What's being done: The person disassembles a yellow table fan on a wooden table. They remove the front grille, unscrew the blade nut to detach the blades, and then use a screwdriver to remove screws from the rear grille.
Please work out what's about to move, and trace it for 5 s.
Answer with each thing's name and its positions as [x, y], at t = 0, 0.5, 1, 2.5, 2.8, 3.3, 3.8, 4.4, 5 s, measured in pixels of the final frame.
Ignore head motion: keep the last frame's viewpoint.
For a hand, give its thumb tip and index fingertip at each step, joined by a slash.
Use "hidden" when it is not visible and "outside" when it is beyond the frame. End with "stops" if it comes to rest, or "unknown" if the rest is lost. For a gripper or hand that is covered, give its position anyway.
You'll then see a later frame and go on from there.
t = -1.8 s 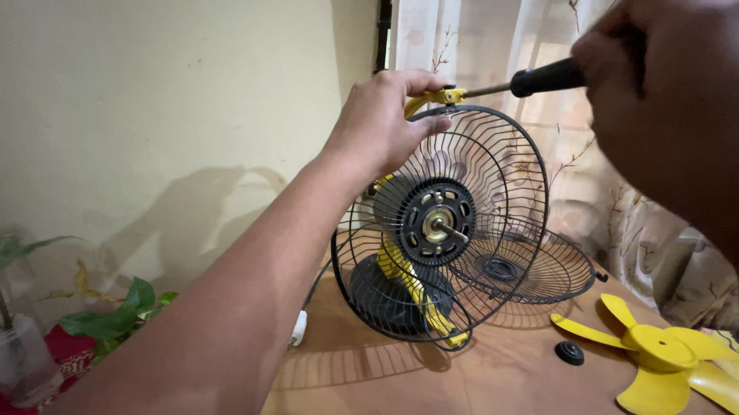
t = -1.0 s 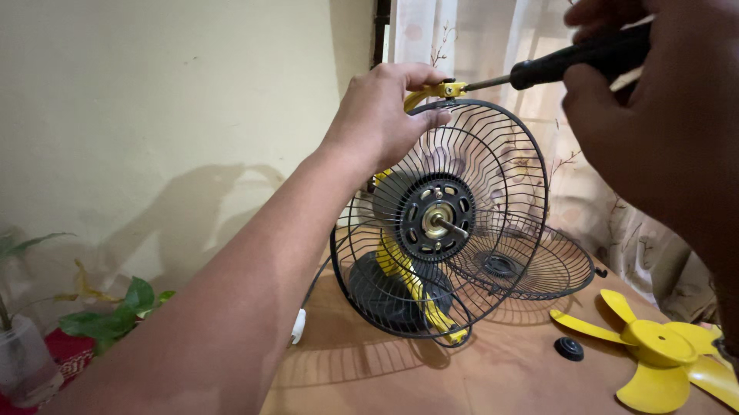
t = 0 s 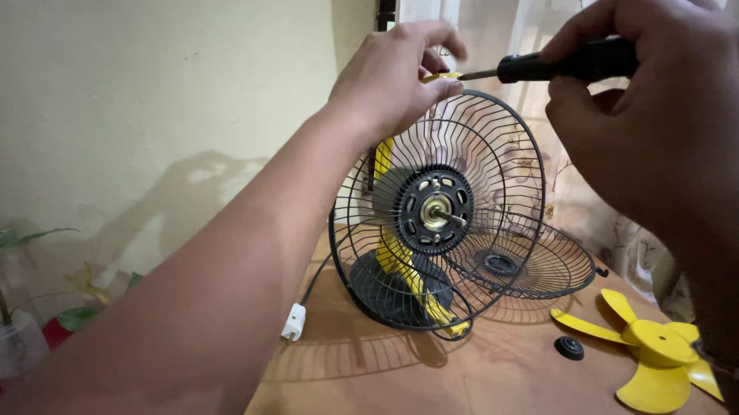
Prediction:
black-handled screwdriver: [545, 67] [540, 69] [595, 50] [523, 147] [538, 176] [486, 67] [503, 80] [570, 248] [541, 314]
small metal screw: [458, 77] [462, 80] [463, 80] [443, 77] [449, 77] [447, 75] [456, 79] hidden hidden
left hand: [459, 87]/[459, 59] [460, 88]/[457, 78] [466, 86]/[453, 76] [446, 81]/[440, 58] [441, 87]/[436, 51] [444, 85]/[432, 51] [448, 83]/[438, 50] [450, 98]/[444, 56] [432, 89]/[424, 72]
right hand: [559, 81]/[564, 55] [552, 55]/[578, 34] [666, 21]/[655, 28] [448, 83]/[466, 83] [455, 85]/[464, 67] [450, 77]/[456, 62] [464, 78]/[462, 71] [550, 264]/[545, 266] [517, 326]/[524, 327]

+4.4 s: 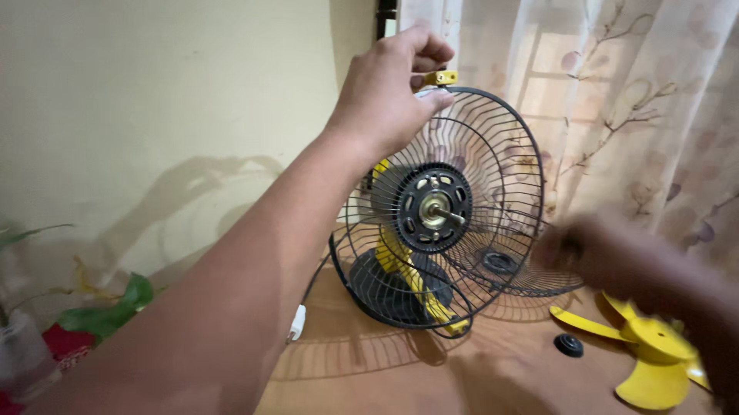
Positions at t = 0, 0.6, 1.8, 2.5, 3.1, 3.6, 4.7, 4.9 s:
black-handled screwdriver: [570, 246] [541, 312] hidden hidden [577, 213] [537, 59] [535, 61] [526, 62]
left hand: [453, 97]/[448, 55] [436, 88]/[428, 71] [437, 88]/[433, 72] [436, 84]/[432, 69] [435, 86]/[431, 69] [431, 94]/[433, 69] [430, 87]/[429, 68] [432, 87]/[429, 66]
right hand: [550, 262]/[546, 263] [517, 324]/[525, 325] [664, 317]/[668, 311] [609, 299]/[614, 297] [530, 183]/[530, 172] [575, 17]/[579, 16] [573, 40]/[594, 39] [556, 60]/[578, 45]

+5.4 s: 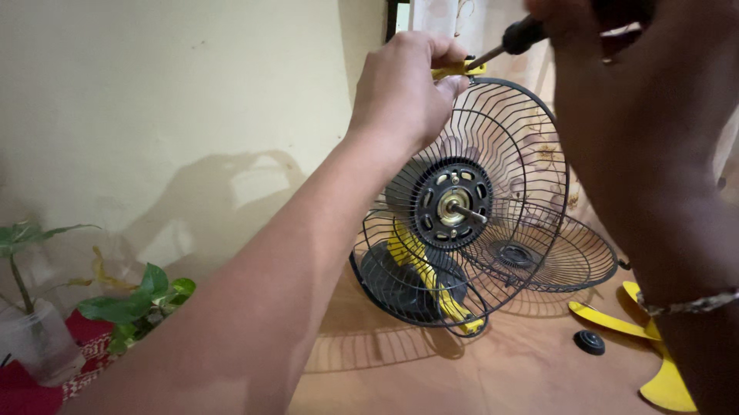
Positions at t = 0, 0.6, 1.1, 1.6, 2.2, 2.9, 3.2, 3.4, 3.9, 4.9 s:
black-handled screwdriver: [531, 31] [532, 33] [548, 34] [561, 47] [527, 99] [547, 66] [559, 60] [554, 51] [550, 42] [539, 45]
right hand: [566, 22]/[574, 26] [550, 16]/[557, 35] [582, 12]/[604, 17] [543, 50]/[572, 48] [496, 102]/[557, 83] [556, 88]/[595, 45] [608, 77]/[638, 31] [590, 48]/[631, 15] [577, 55]/[585, 33] [535, 50]/[571, 32]

